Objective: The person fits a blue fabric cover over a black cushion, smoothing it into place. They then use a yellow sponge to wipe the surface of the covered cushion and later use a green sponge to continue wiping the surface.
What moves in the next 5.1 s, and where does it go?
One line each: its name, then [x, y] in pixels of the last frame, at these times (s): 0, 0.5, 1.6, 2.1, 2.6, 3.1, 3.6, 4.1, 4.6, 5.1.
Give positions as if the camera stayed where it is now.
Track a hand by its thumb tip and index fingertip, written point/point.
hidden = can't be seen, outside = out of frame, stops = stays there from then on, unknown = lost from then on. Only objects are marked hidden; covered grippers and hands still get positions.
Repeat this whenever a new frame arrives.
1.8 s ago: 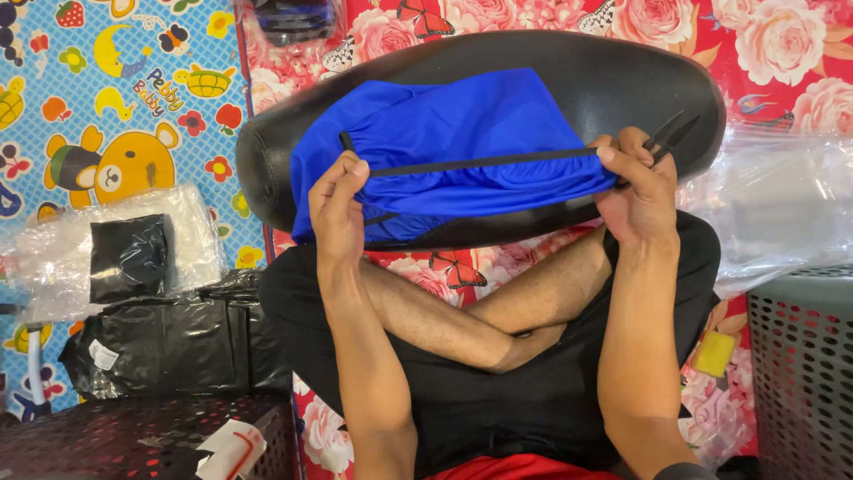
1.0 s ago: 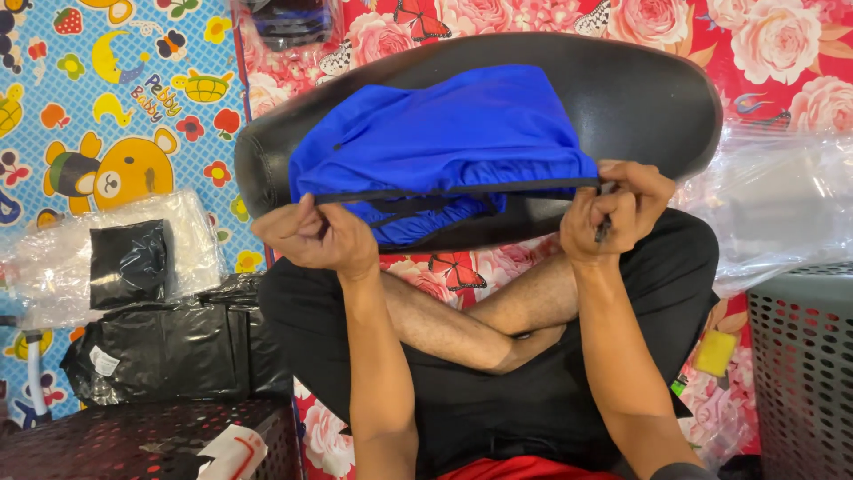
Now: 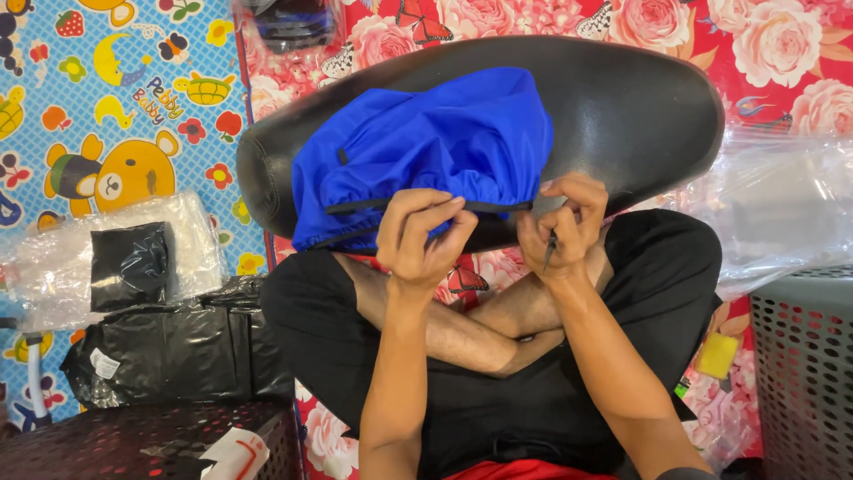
blue fabric seat cover: [424, 149] [502, 145] [523, 187] [530, 185] [498, 163] [481, 159] [461, 146] [458, 154] [461, 161] [468, 192]
black thread snips: [550, 245] [665, 197] [664, 141] [654, 153] [625, 184] [621, 179] [583, 232] [615, 191] [656, 178] [673, 150]
left hand: [446, 196]/[462, 200] [373, 195]/[376, 202] [395, 188]/[392, 202] [448, 215]/[448, 199] [341, 189]/[351, 195] [357, 183]/[346, 180] [493, 184]/[481, 172] [453, 182]/[452, 174] [434, 185]/[427, 175] [395, 187]/[379, 213]
right hand: [532, 187]/[550, 239] [623, 138]/[648, 204] [615, 166]/[648, 176] [591, 180]/[645, 181] [589, 151]/[624, 196] [568, 150]/[613, 192] [529, 188]/[569, 233] [562, 162]/[605, 202] [579, 155]/[637, 197] [605, 153]/[662, 179]

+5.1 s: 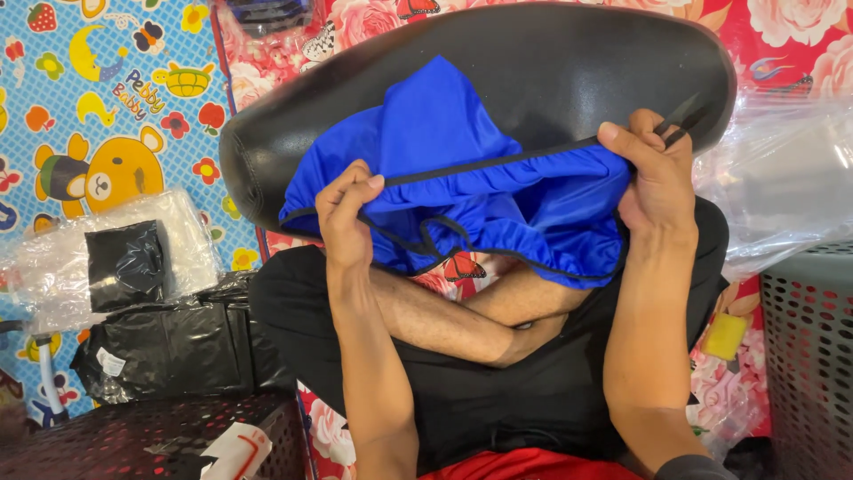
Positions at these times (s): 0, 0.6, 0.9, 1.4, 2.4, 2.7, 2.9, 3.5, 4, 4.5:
blue fabric seat cover: [453, 180] [456, 178] [454, 173] [445, 183] [456, 193] [457, 194] [455, 191] [480, 160] [468, 151] [476, 131]
black thread snips: [673, 124] [664, 132] [640, 164] [662, 171] [704, 125] [706, 118] [697, 127] [707, 175] [669, 132] [714, 169]
left hand: [376, 177]/[361, 206] [415, 184]/[417, 182] [400, 176]/[415, 172] [304, 195]/[308, 187] [370, 180]/[352, 218] [361, 174]/[339, 213] [387, 191]/[390, 196] [297, 221]/[310, 198] [488, 232]/[502, 179] [503, 176]/[469, 159]
right hand: [600, 130]/[662, 157] [578, 153]/[644, 167] [568, 138]/[623, 187] [597, 166]/[652, 189] [620, 132]/[677, 156] [627, 123]/[683, 150] [604, 144]/[669, 160] [686, 170]/[698, 177] [610, 118]/[647, 159] [619, 121]/[668, 178]

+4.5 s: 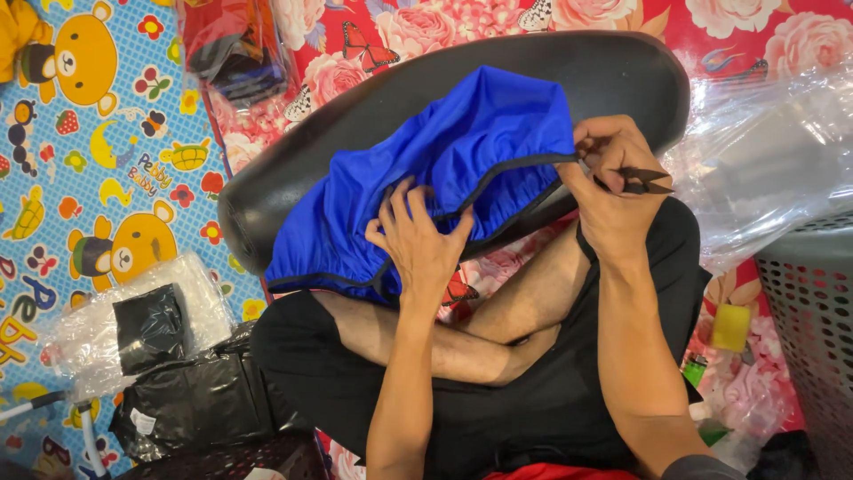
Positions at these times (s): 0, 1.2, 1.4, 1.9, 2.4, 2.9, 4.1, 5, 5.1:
blue fabric seat cover: [426, 173] [449, 226] [451, 225] [447, 220] [437, 206] [449, 218] [439, 216] [432, 198] [423, 203]
black thread snips: [640, 180] [640, 130] [642, 129] [622, 175] [644, 173] [621, 141] [601, 140] [568, 175] [553, 192]
left hand: [466, 206]/[429, 197] [323, 226]/[325, 247] [322, 226]/[324, 245] [372, 232]/[380, 233] [263, 266]/[254, 262] [327, 248]/[304, 208] [329, 226]/[333, 247] [384, 239]/[372, 253] [392, 228]/[370, 237]
right hand: [548, 148]/[601, 194] [569, 143]/[632, 162] [570, 143]/[632, 161] [567, 156]/[619, 198] [611, 150]/[627, 181] [545, 179]/[614, 176] [537, 167]/[594, 170] [550, 176]/[572, 193] [510, 201]/[553, 212]

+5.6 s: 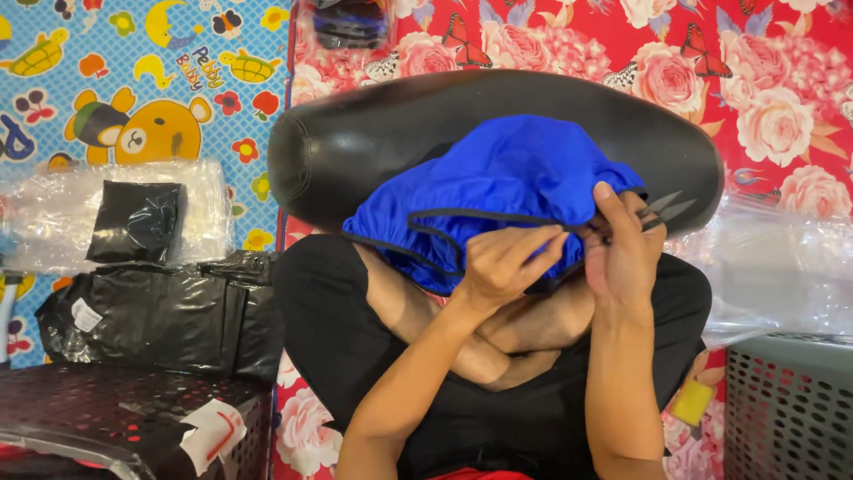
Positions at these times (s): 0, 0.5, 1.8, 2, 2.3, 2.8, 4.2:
blue fabric seat cover: [493, 189] [604, 197] [619, 141] [620, 98] [621, 42] [539, 126] [533, 128]
black thread snips: [658, 212] outside hidden hidden outside [770, 318] hidden
left hand: [560, 231]/[557, 230] [430, 178]/[432, 226] [392, 173]/[394, 165] [340, 148]/[332, 136] [282, 107]/[277, 106] [345, 153]/[341, 146] [291, 151]/[310, 154]
right hand: [599, 187]/[626, 235] outside unknown

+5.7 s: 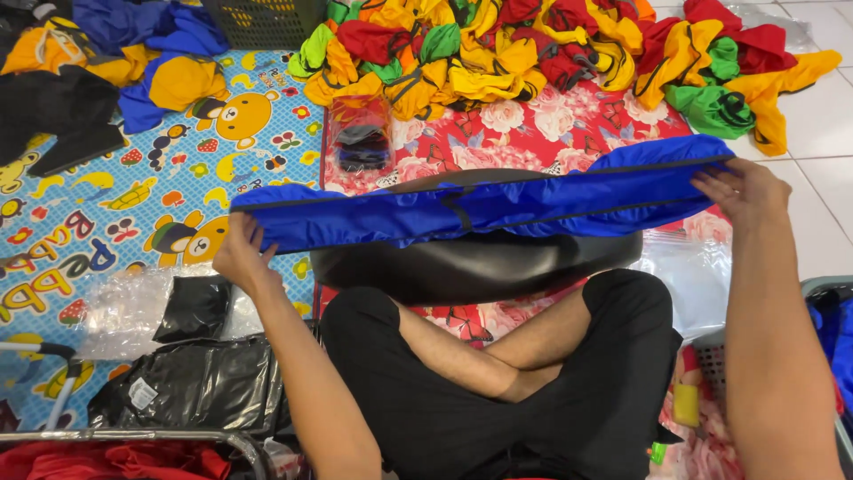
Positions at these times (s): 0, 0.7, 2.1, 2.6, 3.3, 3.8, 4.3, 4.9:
blue fabric seat cover: [486, 207] [519, 179] [517, 129] [483, 248] [486, 235] [480, 242] [481, 235] [493, 233]
left hand: [243, 207]/[252, 213] [292, 148]/[287, 177] [279, 200]/[289, 198] [300, 236]/[301, 243] [310, 223]/[316, 223] [313, 223]/[320, 224] [310, 219]/[317, 222] [331, 218]/[334, 219]
right hand: [726, 162]/[725, 162] [700, 150]/[716, 149] [768, 103]/[758, 98] [632, 215]/[630, 223] [639, 212]/[648, 220] [623, 236]/[615, 228] [630, 216]/[619, 214] [620, 196]/[617, 194]

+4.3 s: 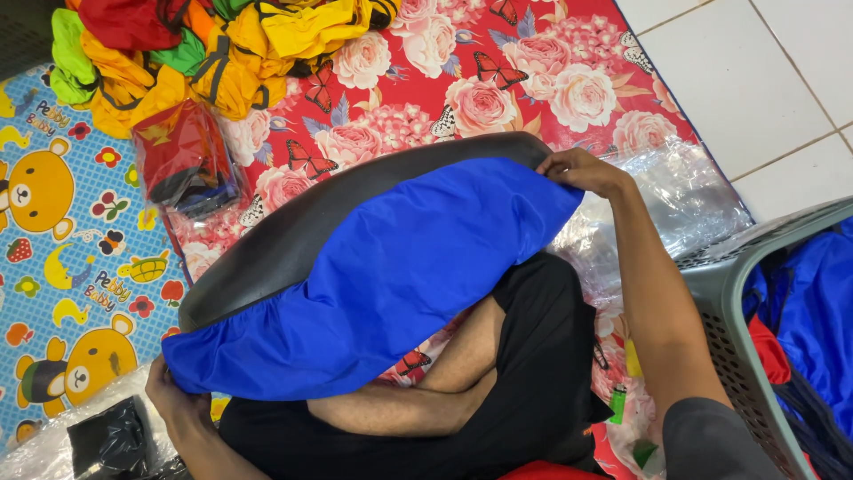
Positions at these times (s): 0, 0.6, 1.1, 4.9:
blue fabric seat cover: [380, 277] [399, 253] [390, 232] [381, 265]
left hand: [168, 348]/[183, 339] [198, 326]/[204, 321] [203, 302]/[202, 297] [190, 287]/[193, 280]
right hand: [550, 179]/[538, 179] [540, 134]/[536, 133] [525, 119]/[523, 121] unknown

